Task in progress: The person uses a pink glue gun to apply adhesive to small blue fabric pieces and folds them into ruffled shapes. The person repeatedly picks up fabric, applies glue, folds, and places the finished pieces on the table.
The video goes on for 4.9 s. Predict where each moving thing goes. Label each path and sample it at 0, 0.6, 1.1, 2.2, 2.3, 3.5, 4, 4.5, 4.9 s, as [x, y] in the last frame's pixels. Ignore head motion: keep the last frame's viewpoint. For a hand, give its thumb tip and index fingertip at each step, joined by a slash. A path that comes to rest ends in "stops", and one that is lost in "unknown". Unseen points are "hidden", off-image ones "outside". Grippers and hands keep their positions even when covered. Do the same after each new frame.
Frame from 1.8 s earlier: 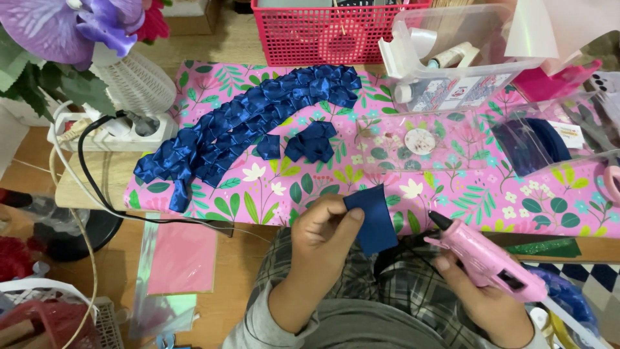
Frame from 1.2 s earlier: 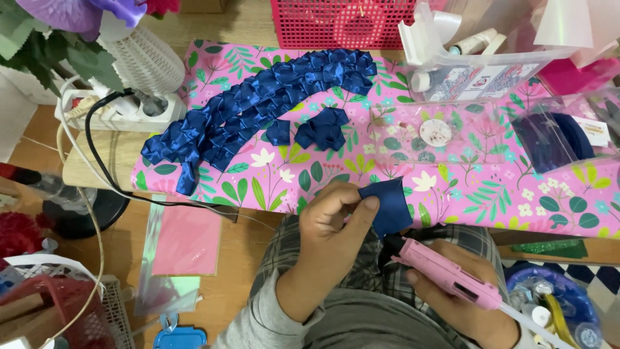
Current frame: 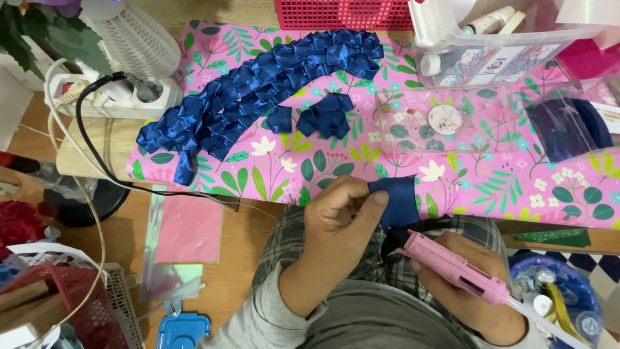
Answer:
pink hot glue gun: [449, 266] [479, 260] [481, 266] [469, 239] [475, 228] [447, 123] stops
blue satin ribbon piece: [397, 202] [396, 205] [403, 212] [385, 210] [383, 203] [391, 186] [394, 202] [390, 206] [400, 211]
left hand: [381, 194]/[369, 210] [379, 194]/[369, 214] [387, 203]/[384, 217] [367, 196]/[357, 214] [365, 194]/[359, 212] [378, 170]/[371, 176] [385, 184]/[381, 195] [379, 188]/[375, 199] [391, 194]/[379, 206]
right hand: [415, 260]/[428, 267] [442, 258]/[446, 231] [444, 261]/[444, 242] [438, 245]/[439, 218] [442, 238]/[452, 232] [494, 159]/[494, 152] [578, 244]/[561, 233] [556, 259]/[564, 272] [534, 233]/[567, 244]

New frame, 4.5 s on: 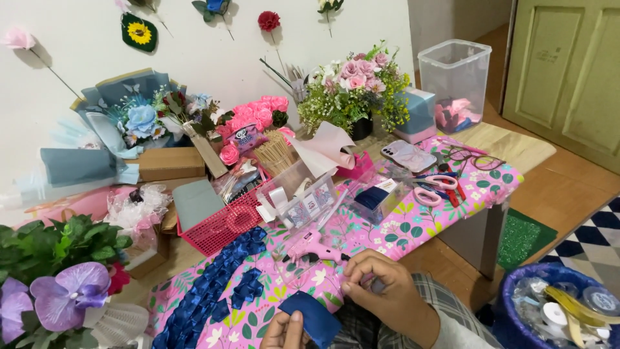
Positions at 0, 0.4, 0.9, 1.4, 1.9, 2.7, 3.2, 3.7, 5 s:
blue satin ribbon piece: [314, 318] [320, 316] [325, 318] [330, 318] [326, 318] [319, 322] [318, 324] [340, 337] [323, 332]
left hand: [298, 311]/[301, 320] [306, 309]/[304, 323] [310, 310]/[314, 318] [314, 311]/[309, 326] [311, 311]/[311, 324] [305, 315]/[305, 330] [302, 317]/[305, 331] [324, 329]/[319, 347] [323, 327]/[319, 314]
right hand: [343, 283]/[352, 286] [359, 274]/[372, 268] [359, 274]/[380, 272] [359, 277]/[378, 271] [359, 277]/[375, 270] [349, 279]/[364, 270] [340, 288]/[339, 286] [347, 313]/[341, 293] [334, 321]/[318, 312]

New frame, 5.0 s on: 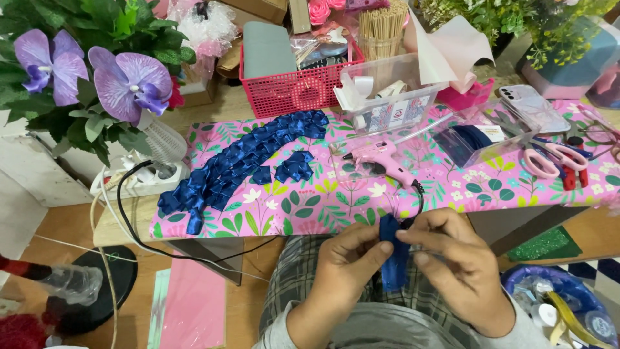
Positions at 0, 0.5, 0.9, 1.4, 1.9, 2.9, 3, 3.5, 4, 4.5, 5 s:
blue satin ribbon piece: [393, 253] [404, 266] [395, 270] [388, 261] [390, 256] [386, 254] [384, 252] [384, 249] [382, 253] [378, 254] [363, 240]
left hand: [389, 247]/[390, 234] [399, 260]/[401, 249] [391, 256]/[394, 250] [392, 260]/[393, 254] [390, 256]/[393, 249] [369, 245]/[358, 261] [365, 241]/[359, 253] [366, 240]/[358, 252] [374, 250]/[365, 260] [367, 252]/[360, 261] [348, 238]/[347, 245]
right hand: [419, 251]/[401, 234] [410, 245]/[406, 235] [416, 248]/[401, 246] [413, 258]/[395, 247] [403, 256]/[404, 252] [426, 236]/[401, 218] [410, 253]/[393, 231] [409, 265]/[382, 254] [389, 264]/[386, 265] [394, 258]/[389, 267] [382, 267]/[370, 257]

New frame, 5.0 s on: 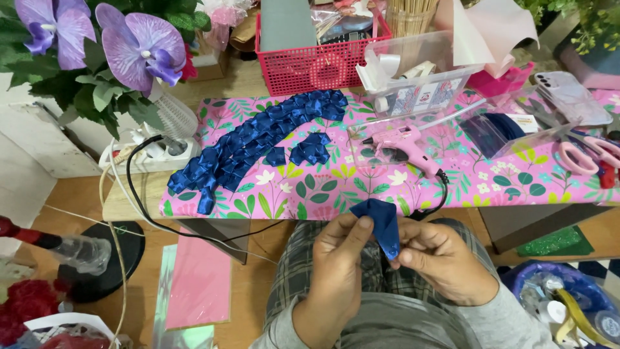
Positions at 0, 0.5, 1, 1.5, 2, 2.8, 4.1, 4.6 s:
blue satin ribbon piece: [382, 224] [382, 223] [384, 222] [388, 225] [393, 228] [401, 229] [343, 186] hidden
left hand: [366, 221]/[365, 228] [367, 223]/[366, 228] [368, 222]/[370, 227] [372, 223]/[373, 231] [380, 228]/[378, 242] [389, 241]/[386, 216] [331, 186]/[329, 184] [305, 153]/[294, 130]
right hand: [401, 253]/[387, 242] [427, 250]/[387, 243] [403, 254]/[392, 249] [402, 255]/[393, 244] [409, 256]/[394, 222] [408, 233]/[400, 227] [412, 205]/[390, 206] [430, 195]/[420, 193]

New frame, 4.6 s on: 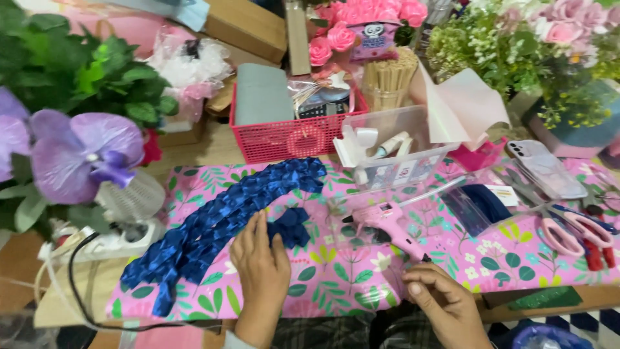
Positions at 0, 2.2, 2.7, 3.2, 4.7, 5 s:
blue satin ribbon piece: hidden [484, 225] [484, 225] [483, 218] [494, 271] [475, 279]
right hand: [413, 284]/[402, 280] [495, 226]/[494, 204] [495, 230]/[494, 218] [493, 208]/[497, 197] [508, 256]/[520, 252] [487, 262]/[494, 256]

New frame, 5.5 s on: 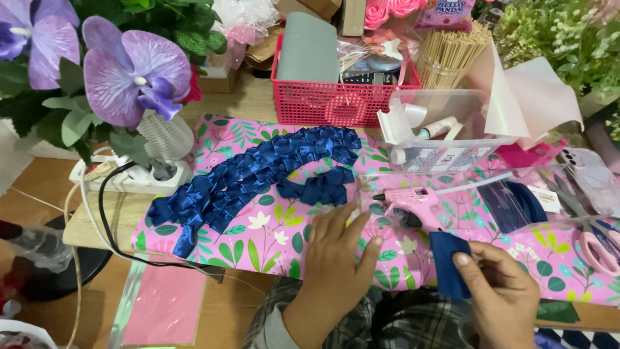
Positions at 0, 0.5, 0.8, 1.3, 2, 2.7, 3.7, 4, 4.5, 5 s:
pink hot glue gun: [416, 204] [416, 204] [417, 204] [417, 206] [430, 269] [418, 273] [420, 274] [426, 273] [436, 271] [432, 271]
blue satin ribbon piece: [450, 263] [408, 274] [374, 259] [364, 248] [374, 258] [377, 263] stops
left hand: [377, 240]/[370, 214] [400, 266]/[399, 263] [364, 246]/[356, 265] [352, 239]/[353, 248] [366, 244]/[366, 243] [368, 250]/[368, 243] [369, 253]/[366, 246] stops
right hand: [461, 257]/[467, 246] [424, 270]/[423, 250] [419, 230]/[434, 209] [414, 230]/[432, 222] [405, 297]/[394, 272] [391, 288]/[389, 251] [390, 281]/[390, 251] [400, 279]/[400, 254] [406, 277]/[407, 263] [409, 275]/[406, 264]

